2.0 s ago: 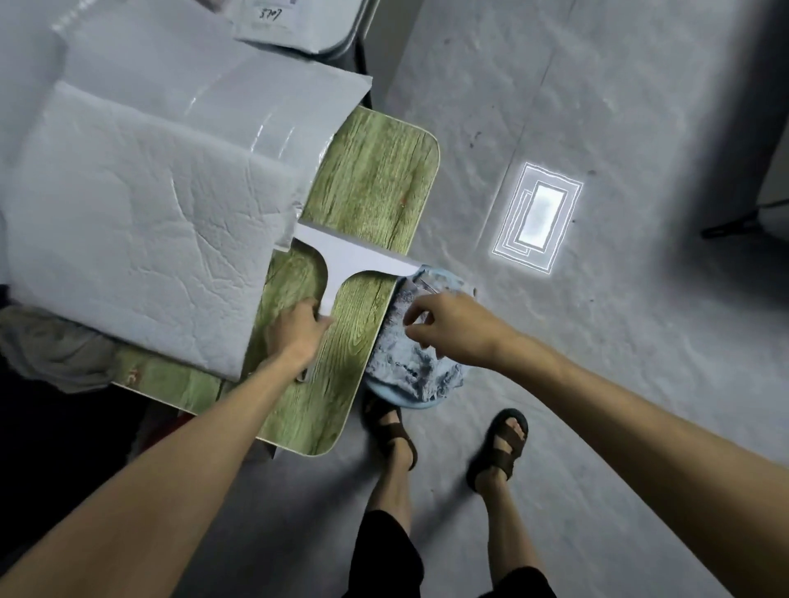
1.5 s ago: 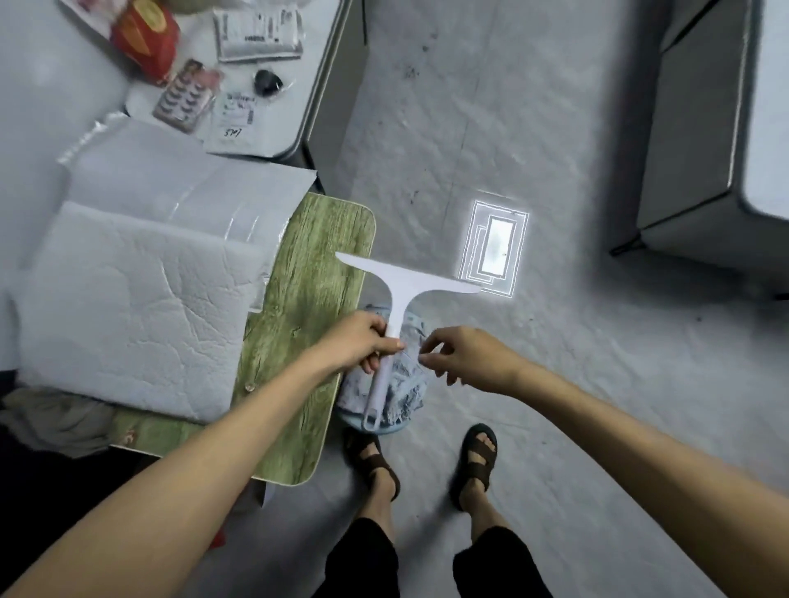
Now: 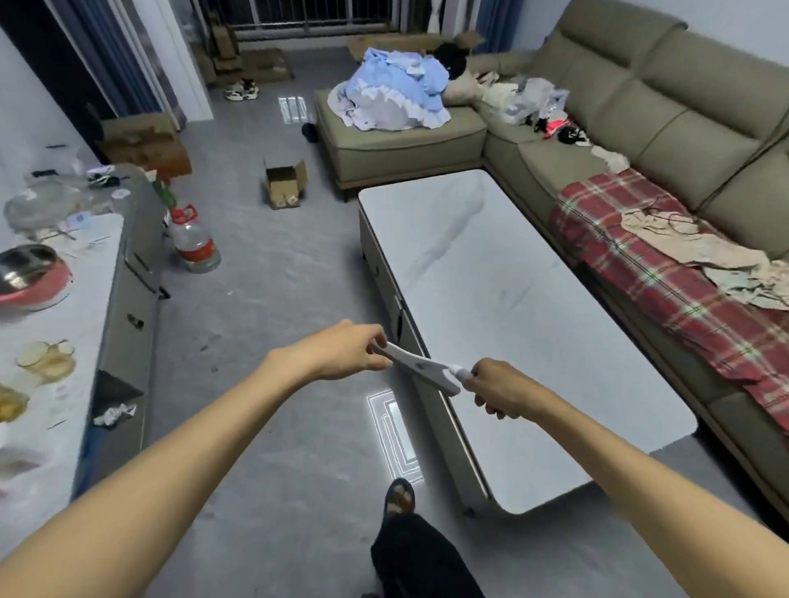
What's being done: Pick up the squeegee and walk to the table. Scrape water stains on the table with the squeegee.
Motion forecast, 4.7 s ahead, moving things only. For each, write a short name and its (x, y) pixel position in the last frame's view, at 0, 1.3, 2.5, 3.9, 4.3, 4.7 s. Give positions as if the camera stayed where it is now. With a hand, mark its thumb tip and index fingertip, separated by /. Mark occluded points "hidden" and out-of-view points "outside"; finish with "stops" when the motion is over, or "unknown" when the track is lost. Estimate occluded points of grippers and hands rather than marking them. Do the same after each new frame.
white squeegee: (434, 372) (429, 134) (480, 158) (479, 159) (465, 164) (456, 177)
left hand: (390, 362)/(384, 349) (391, 115)/(401, 120) (429, 178)/(434, 176) (428, 176)/(435, 179) (427, 175)/(433, 176) (422, 172)/(426, 169)
right hand: (456, 368)/(475, 394) (434, 144)/(436, 147) (477, 166)/(478, 166) (476, 165)/(475, 163) (460, 172)/(464, 170) (454, 182)/(460, 178)

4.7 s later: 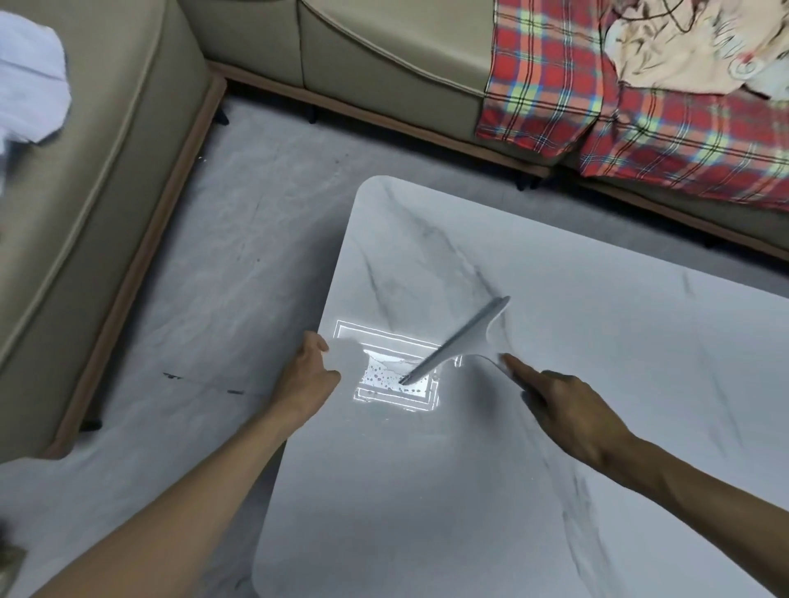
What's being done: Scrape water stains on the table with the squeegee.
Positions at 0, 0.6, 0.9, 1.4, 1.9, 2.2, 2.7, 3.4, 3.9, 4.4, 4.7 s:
white squeegee: (472, 342) (360, 372) (479, 377) (323, 446) (458, 464) (306, 579) (448, 513) outside outside (446, 554) (540, 559)
left hand: (326, 374)/(321, 352) (308, 393)/(305, 371) (336, 407)/(332, 383) (286, 400)/(278, 382) (302, 432)/(290, 419) (238, 518)/(234, 505) (258, 564)/(249, 536) (214, 596)/(223, 597) (256, 585)/(254, 541) (339, 576)/(342, 547) (347, 575)/(349, 548)
right hand: (516, 384)/(496, 346) (423, 376)/(399, 361) (541, 396)/(517, 373) (386, 444)/(361, 427) (525, 479)/(495, 449) (365, 554)/(331, 540) (518, 526)/(482, 498) (394, 585)/(362, 569) (415, 593)/(383, 573) (523, 572)/(491, 544) (615, 592)/(583, 559)

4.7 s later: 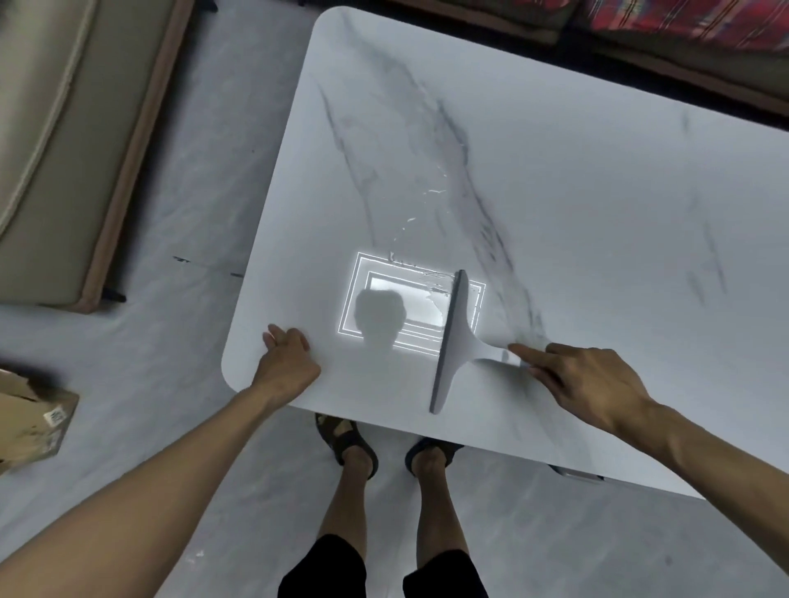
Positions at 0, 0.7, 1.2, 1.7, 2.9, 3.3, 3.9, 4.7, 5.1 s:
white squeegee: (467, 346) (413, 399) (415, 407) (406, 355) (477, 14) (505, 110) (537, 81) (432, 87) (540, 176)
left hand: (301, 368)/(306, 351) (300, 371)/(284, 336) (307, 362)/(310, 346) (306, 364)/(306, 348) (374, 203)/(373, 187) (384, 195)/(374, 176) (387, 198)/(376, 174) (349, 233)/(347, 218) (389, 273)/(381, 258)
right hand: (532, 367)/(509, 347) (474, 397)/(446, 383) (474, 399)/(444, 388) (467, 345)/(437, 336) (494, 39)/(490, 40) (538, 134)/(530, 135) (545, 129)/(545, 118) (466, 135)/(455, 114) (601, 197)/(583, 186)

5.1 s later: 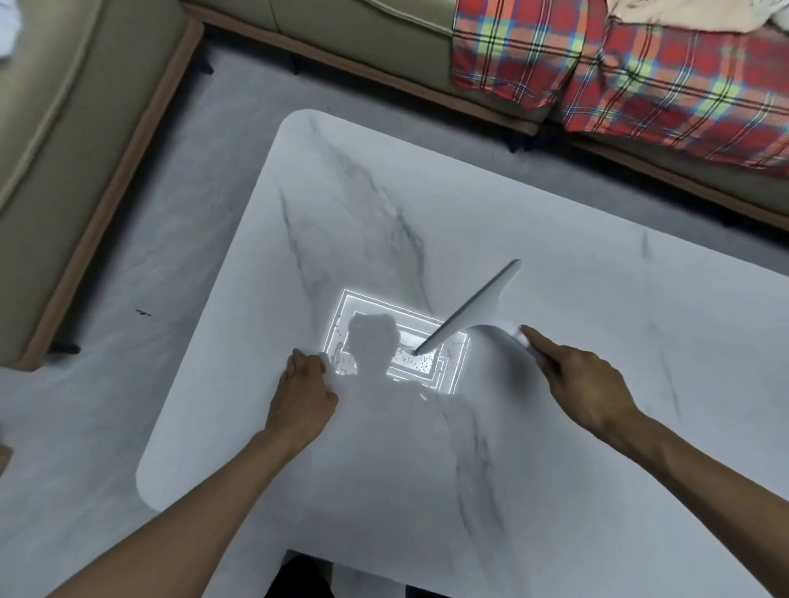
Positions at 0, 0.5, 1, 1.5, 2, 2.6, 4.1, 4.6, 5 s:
white squeegee: (483, 312) (480, 190) (352, 318) (445, 376) (374, 448) (479, 435) outside (601, 578) outside
left hand: (323, 391)/(319, 371) (316, 416)/(311, 395) (286, 428)/(285, 402) (308, 457)/(304, 432) (302, 444)/(303, 429) (314, 460)/(318, 440) (369, 587)/(375, 562) (449, 592)/(439, 552) (456, 584)/(439, 542)
right hand: (540, 348)/(526, 327) (496, 215)/(486, 222) (404, 354)/(382, 326) (510, 396)/(485, 369) (446, 443)/(416, 429) (545, 461)/(514, 436) outside/(463, 595) (682, 596)/(641, 565) outside

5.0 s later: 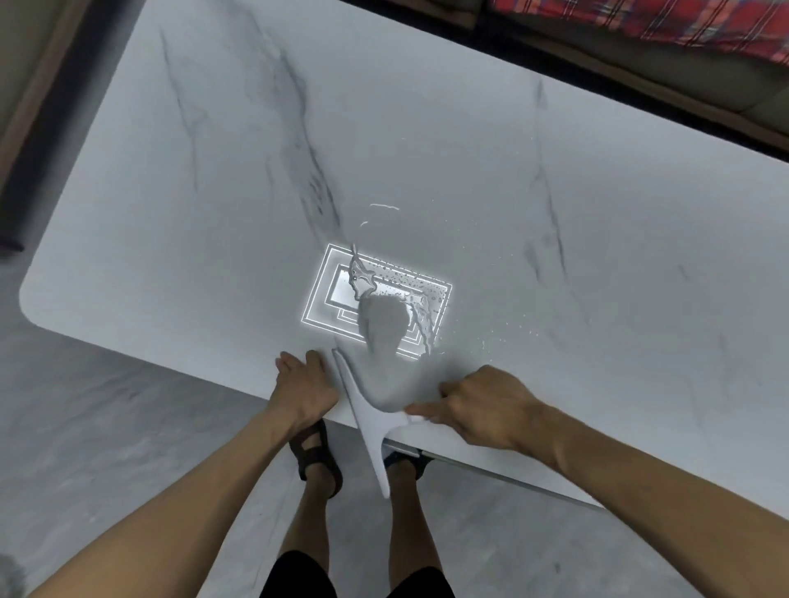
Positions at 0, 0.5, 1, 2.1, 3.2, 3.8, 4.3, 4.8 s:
white squeegee: (377, 422) (470, 360) (448, 224) (457, 88) (433, 18) (446, 152) (472, 30) (470, 177)
left hand: (313, 388)/(309, 363) (317, 391)/(312, 368) (301, 288)/(297, 288) (326, 187)/(326, 165) (290, 226)/(287, 212) (316, 235)/(313, 215) (325, 230)/(322, 204) (317, 230)/(318, 213)
right hand: (436, 409)/(403, 402) (529, 360)/(500, 348) (487, 263)/(478, 245) (488, 121)/(489, 99) (423, 56)/(429, 55) (505, 183)/(487, 158) (478, 56)/(478, 60) (499, 210)/(495, 188)

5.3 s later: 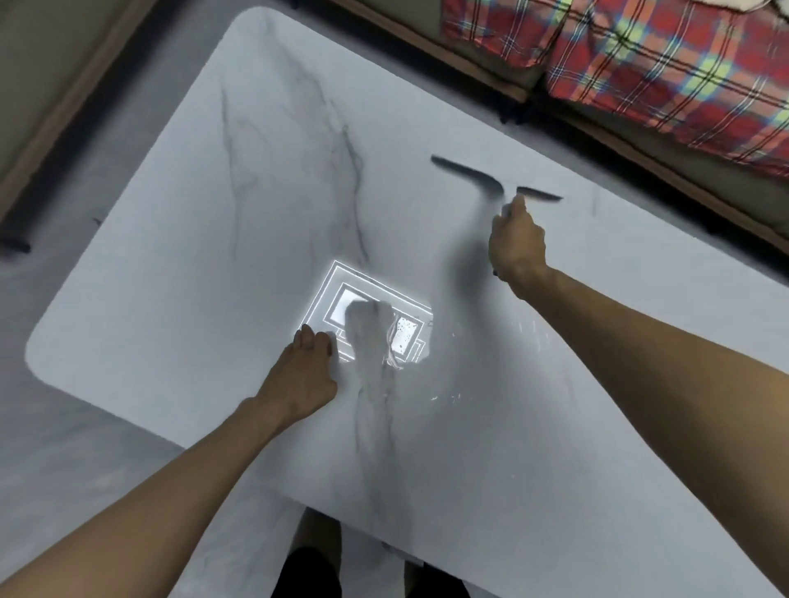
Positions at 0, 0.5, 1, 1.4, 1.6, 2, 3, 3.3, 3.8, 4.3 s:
white squeegee: (508, 185) (441, 356) (474, 432) (385, 482) (465, 454) (463, 488) (579, 391) (641, 243) (612, 320) (673, 197)
left hand: (320, 377)/(326, 356) (346, 458)/(345, 434) (343, 449)/(344, 435) (324, 453)/(329, 434) (341, 457)/(350, 438) (343, 447)/(346, 435) (401, 409)/(400, 419) (453, 367)/(445, 385) (485, 342)/(483, 345) (511, 344)/(496, 319)
right hand: (500, 220)/(500, 213) (503, 398)/(479, 367) (548, 467)/(518, 431) (445, 487)/(417, 464) (534, 475)/(504, 447) (538, 516)/(508, 483) (647, 443)/(625, 413) (663, 269)/(651, 279) (668, 373)/(645, 335) (689, 232)/(678, 214)

